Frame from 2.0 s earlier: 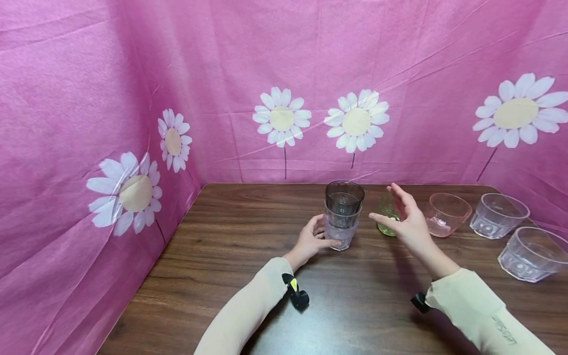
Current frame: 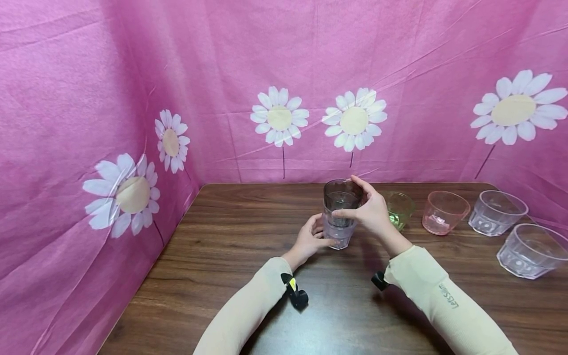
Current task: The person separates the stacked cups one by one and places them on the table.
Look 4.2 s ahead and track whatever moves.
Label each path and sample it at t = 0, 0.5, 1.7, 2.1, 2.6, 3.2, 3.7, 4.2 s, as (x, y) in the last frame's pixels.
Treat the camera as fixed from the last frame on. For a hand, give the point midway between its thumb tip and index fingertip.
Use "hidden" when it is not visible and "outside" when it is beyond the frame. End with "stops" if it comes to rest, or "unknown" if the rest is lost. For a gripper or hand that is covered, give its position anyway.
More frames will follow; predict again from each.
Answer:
dark smoky plastic cup: (343, 201) (342, 201) (343, 196) (346, 193) (353, 189) (367, 188) (387, 197) (398, 212)
right hand: (350, 194) (349, 196) (349, 192) (352, 191) (359, 185) (374, 185) (394, 193) (406, 209)

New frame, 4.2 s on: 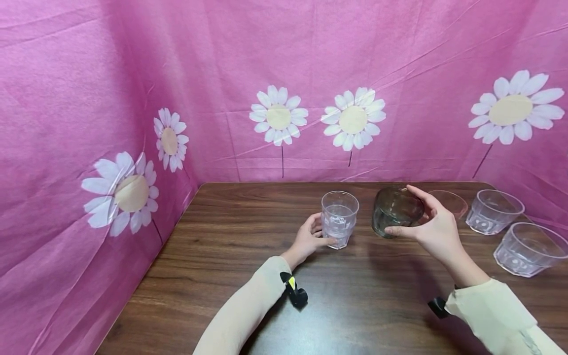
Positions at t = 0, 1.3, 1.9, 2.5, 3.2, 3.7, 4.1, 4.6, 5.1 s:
dark smoky plastic cup: (397, 211) (444, 243) (463, 248) stops
right hand: (405, 208) (455, 236) (476, 240) (476, 241) (479, 242) (481, 225) (441, 215) (381, 212) (353, 210)

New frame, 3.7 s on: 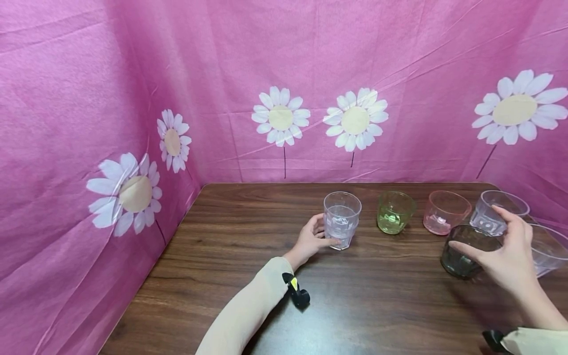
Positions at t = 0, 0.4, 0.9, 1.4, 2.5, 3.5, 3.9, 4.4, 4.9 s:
clear plastic cup: (342, 214) (342, 214) (342, 214) (342, 214) (349, 206) (390, 218) (400, 237) (406, 245) (406, 248)
right hand: (485, 226) (444, 216) (384, 213) (356, 210) (362, 201) (401, 216) (411, 235) (416, 240) (415, 243)

